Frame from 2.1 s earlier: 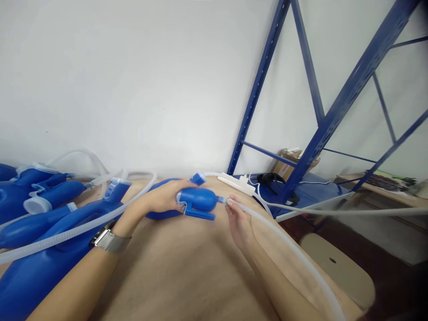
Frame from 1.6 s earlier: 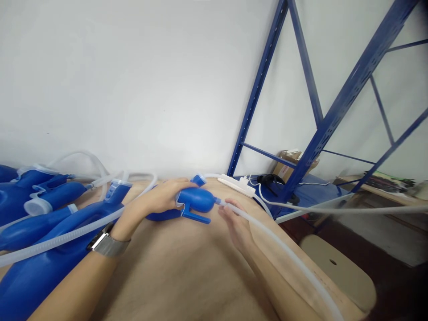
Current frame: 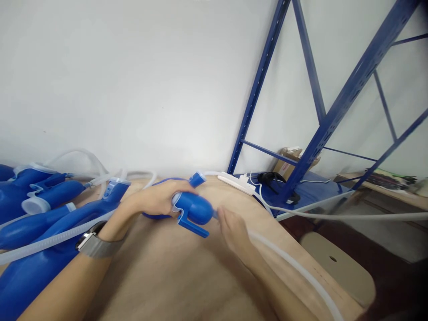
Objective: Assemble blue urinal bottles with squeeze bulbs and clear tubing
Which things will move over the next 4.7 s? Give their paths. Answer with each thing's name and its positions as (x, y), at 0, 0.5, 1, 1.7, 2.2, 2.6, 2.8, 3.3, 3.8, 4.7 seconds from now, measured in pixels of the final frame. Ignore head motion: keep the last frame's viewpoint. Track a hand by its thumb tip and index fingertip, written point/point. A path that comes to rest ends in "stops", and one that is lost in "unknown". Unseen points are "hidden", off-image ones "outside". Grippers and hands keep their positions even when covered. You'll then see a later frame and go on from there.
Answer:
small blue bulb with handle: (195, 209) (215, 213) (206, 231) (202, 230) (181, 201) (184, 209) (185, 212) (184, 215) (185, 215) (187, 217)
clear corrugated tube: (291, 260) (303, 272) (300, 265) (296, 262) (287, 248) (289, 253) (292, 253) (296, 259) (296, 254) (285, 258)
left hand: (178, 211)/(196, 195) (199, 212)/(220, 208) (188, 237)/(214, 236) (207, 234)/(200, 225) (184, 206)/(179, 192) (184, 218)/(182, 197) (184, 220)/(183, 198) (179, 223)/(182, 201) (174, 228)/(188, 199) (171, 228)/(191, 202)
right hand: (218, 207)/(217, 222) (229, 197)/(235, 219) (222, 206)/(228, 226) (214, 218)/(215, 232) (213, 219)/(207, 219) (212, 210)/(206, 224) (212, 213)/(208, 229) (213, 216)/(211, 236) (211, 212)/(211, 231) (213, 207)/(210, 208)

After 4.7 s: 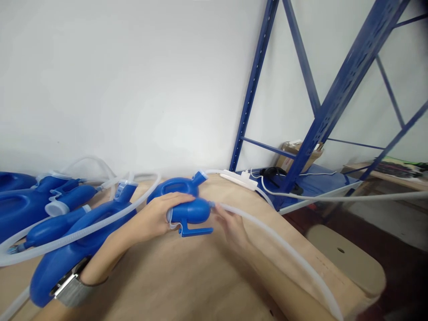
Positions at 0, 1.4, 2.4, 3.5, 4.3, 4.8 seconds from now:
small blue bulb with handle: (191, 212) (191, 213) (192, 212) (141, 170) hidden hidden
clear corrugated tube: (284, 246) (285, 246) (285, 248) (272, 241) hidden hidden
left hand: (177, 223)/(195, 199) (177, 218)/(194, 200) (172, 216)/(193, 202) (135, 183)/(129, 161) unknown
right hand: (216, 202)/(213, 204) (210, 212)/(213, 224) (214, 204)/(213, 221) (248, 240)/(246, 219) unknown

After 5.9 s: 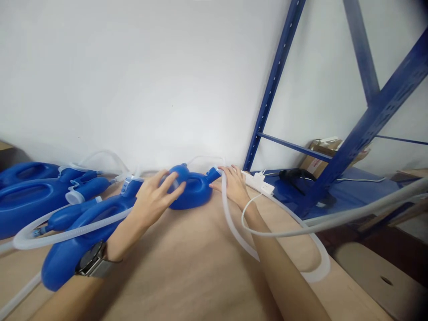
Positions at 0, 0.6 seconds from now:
small blue bulb with handle: (177, 177) (190, 168)
clear corrugated tube: (229, 223) (234, 237)
left hand: (168, 186)/(183, 183) (190, 182)/(196, 181)
right hand: (212, 180)/(218, 167) (218, 187)/(217, 176)

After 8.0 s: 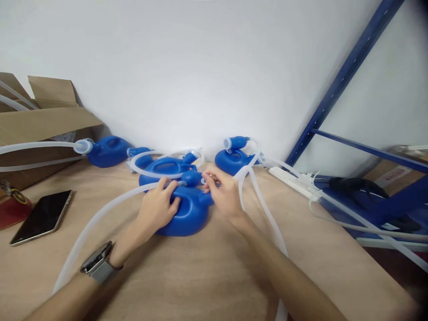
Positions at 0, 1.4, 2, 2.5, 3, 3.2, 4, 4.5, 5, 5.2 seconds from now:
blue urinal bottle: (182, 212) (173, 211) (163, 211) (166, 214) (160, 205) (159, 210) (148, 219) stops
small blue bulb with handle: (191, 179) (190, 179) (186, 179) (187, 182) (181, 171) (183, 180) (192, 183) (193, 182) (194, 183) (190, 184)
clear corrugated tube: (90, 225) (90, 218) (83, 218) (82, 220) (79, 211) (87, 213) (86, 213) (71, 224) (81, 223) (81, 222)
clear cap with tube nozzle: hidden (209, 192) (194, 193) (192, 197) (212, 182) (215, 196) (208, 206) stops
translucent white rim ring: hidden hidden hidden hidden (195, 170) (197, 171) (208, 179) (221, 189) (221, 190) (217, 193)
left hand: (176, 193)/(178, 185) (166, 191)/(171, 184) (157, 193)/(163, 186) (158, 195)/(165, 187) (150, 191)/(156, 183) (151, 193)/(160, 185) (156, 197)/(167, 192) (159, 188)/(161, 186) (158, 181)/(162, 186) (155, 180)/(160, 185)
right hand: (203, 173)/(201, 175) (215, 187)/(212, 186) (193, 208)/(203, 209) (196, 207)/(209, 214) (225, 180)/(233, 196) (211, 199)/(218, 204) (202, 180)/(209, 165) (193, 194)/(210, 160) (193, 194)/(215, 166) (189, 197)/(211, 171)

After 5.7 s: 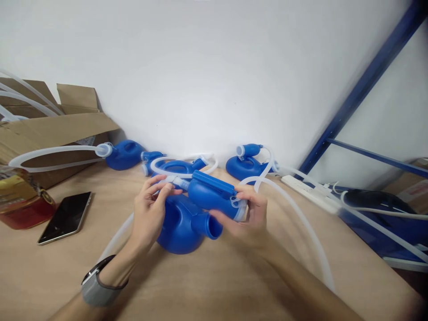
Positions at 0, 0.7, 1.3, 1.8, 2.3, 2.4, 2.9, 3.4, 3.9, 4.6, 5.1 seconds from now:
small blue bulb with handle: (213, 196) (215, 204) (215, 212) (207, 221) (243, 182) (229, 189) (207, 215) (190, 193) (194, 197) (172, 178) (167, 178)
clear corrugated tube: (120, 232) (123, 225) (107, 230) (96, 234) (112, 226) (122, 224) stops
clear round lid with strap: (242, 209) (245, 204) (256, 226) (252, 242) (283, 181) (262, 186) (248, 192) (250, 233) (249, 247) stops
translucent white rim ring: (239, 211) (246, 210) hidden hidden (281, 188) (261, 192) (245, 218) (218, 191) (225, 198) (225, 214) (227, 218)
left hand: (172, 182)/(178, 191) (188, 209)/(190, 200) (190, 209)/(179, 210) (178, 217)/(173, 224) (179, 188)/(177, 180) (180, 192)/(183, 173) (209, 226)/(192, 193) (192, 202)/(177, 177) (194, 208)/(182, 181) (176, 183)/(160, 168) (170, 182)/(155, 171)
right hand: (212, 210)/(235, 196) (216, 218)/(228, 184) (222, 233)/(233, 224) (220, 238)/(217, 253) (254, 181)/(267, 168) (236, 187)/(249, 178) (280, 167)/(261, 200) (222, 191)/(219, 187) (221, 198)/(226, 206) (224, 236)/(230, 227) (223, 234)/(208, 213)

